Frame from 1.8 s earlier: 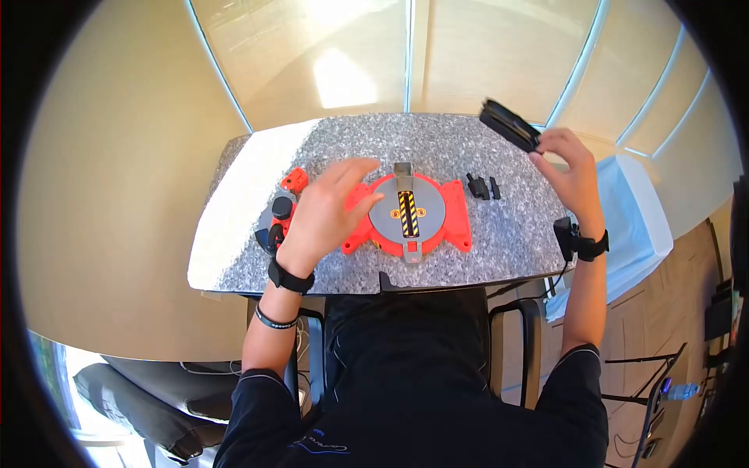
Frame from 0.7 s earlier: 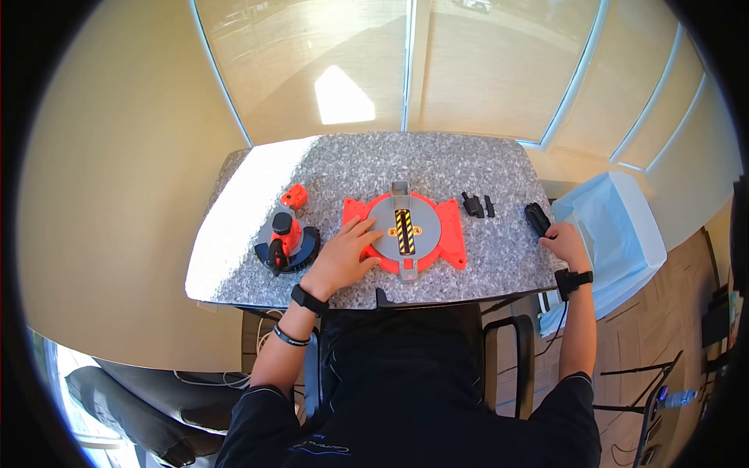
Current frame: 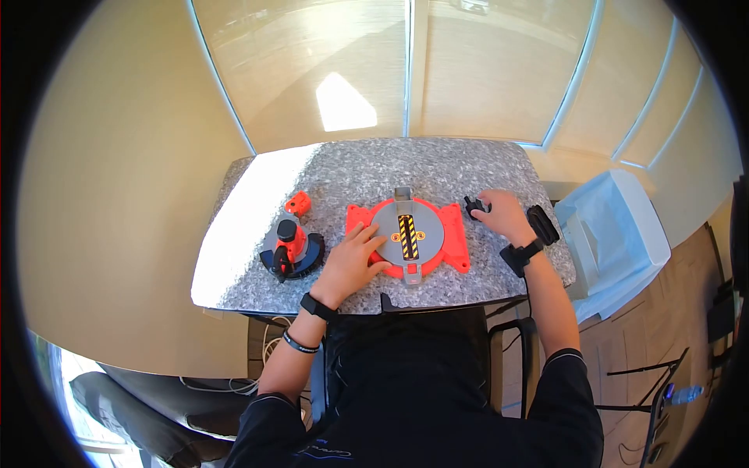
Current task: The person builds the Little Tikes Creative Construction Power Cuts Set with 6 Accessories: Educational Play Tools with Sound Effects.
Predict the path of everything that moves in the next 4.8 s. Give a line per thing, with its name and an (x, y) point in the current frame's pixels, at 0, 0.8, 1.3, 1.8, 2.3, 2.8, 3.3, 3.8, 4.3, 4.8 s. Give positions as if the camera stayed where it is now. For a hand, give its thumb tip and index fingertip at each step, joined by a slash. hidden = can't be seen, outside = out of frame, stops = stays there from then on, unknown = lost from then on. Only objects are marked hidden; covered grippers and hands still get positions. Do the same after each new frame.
red and grey toy saw base: (408, 236) (409, 236) (401, 227) (399, 224) (396, 222) stops
black screw-in knob handle: (473, 208) (480, 211) (458, 234) (444, 265) (441, 274) (438, 264) stops
right hand: (474, 211)/(482, 200) (477, 214)/(482, 204) (461, 233)/(461, 223) (442, 275)/(443, 257) (436, 281)/(438, 264) (435, 272)/(436, 253) (434, 269)/(440, 254) (435, 270)/(437, 253) (434, 263)/(436, 250) (432, 270)/(436, 252)

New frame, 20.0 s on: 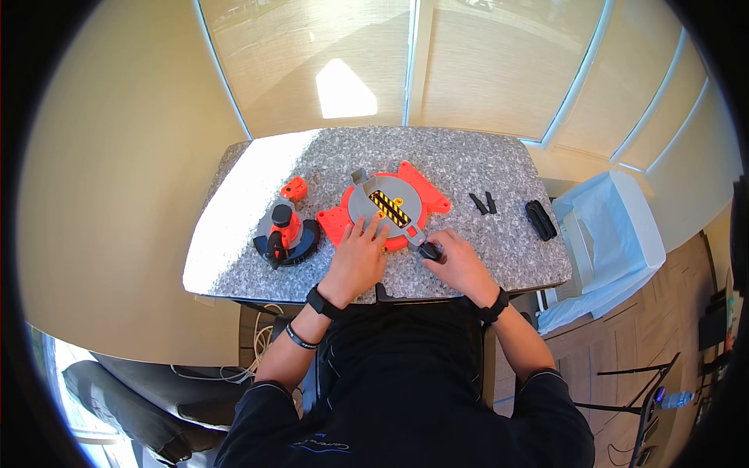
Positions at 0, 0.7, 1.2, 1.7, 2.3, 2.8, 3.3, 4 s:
right hand: (426, 258)/(431, 241) (427, 256)/(430, 240) (427, 254)/(430, 239) (426, 256)/(431, 241) (429, 253)/(432, 242) (429, 252)/(432, 242) (427, 251)/(433, 239) (450, 237)/(452, 215)

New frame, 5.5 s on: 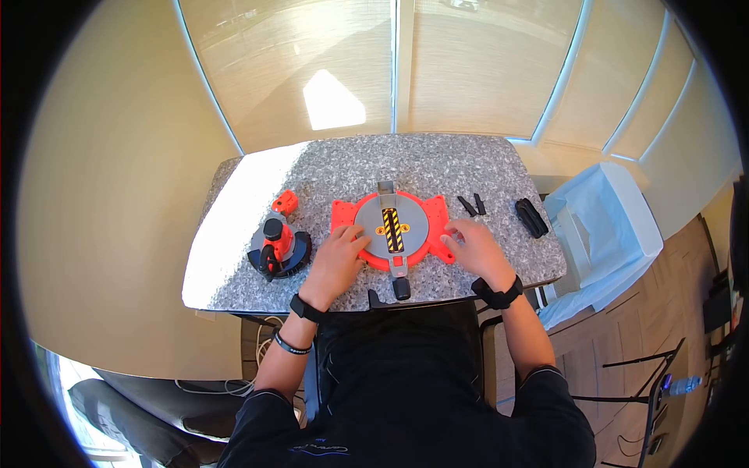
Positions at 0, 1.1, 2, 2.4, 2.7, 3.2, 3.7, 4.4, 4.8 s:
thin black fence piece: (467, 206) (465, 203) (457, 194) (429, 203) (423, 210) stops
right hand: (444, 239)/(448, 229) (469, 211)/(472, 196) (463, 201)/(466, 195) (443, 203)/(440, 198) (437, 208)/(433, 204) stops

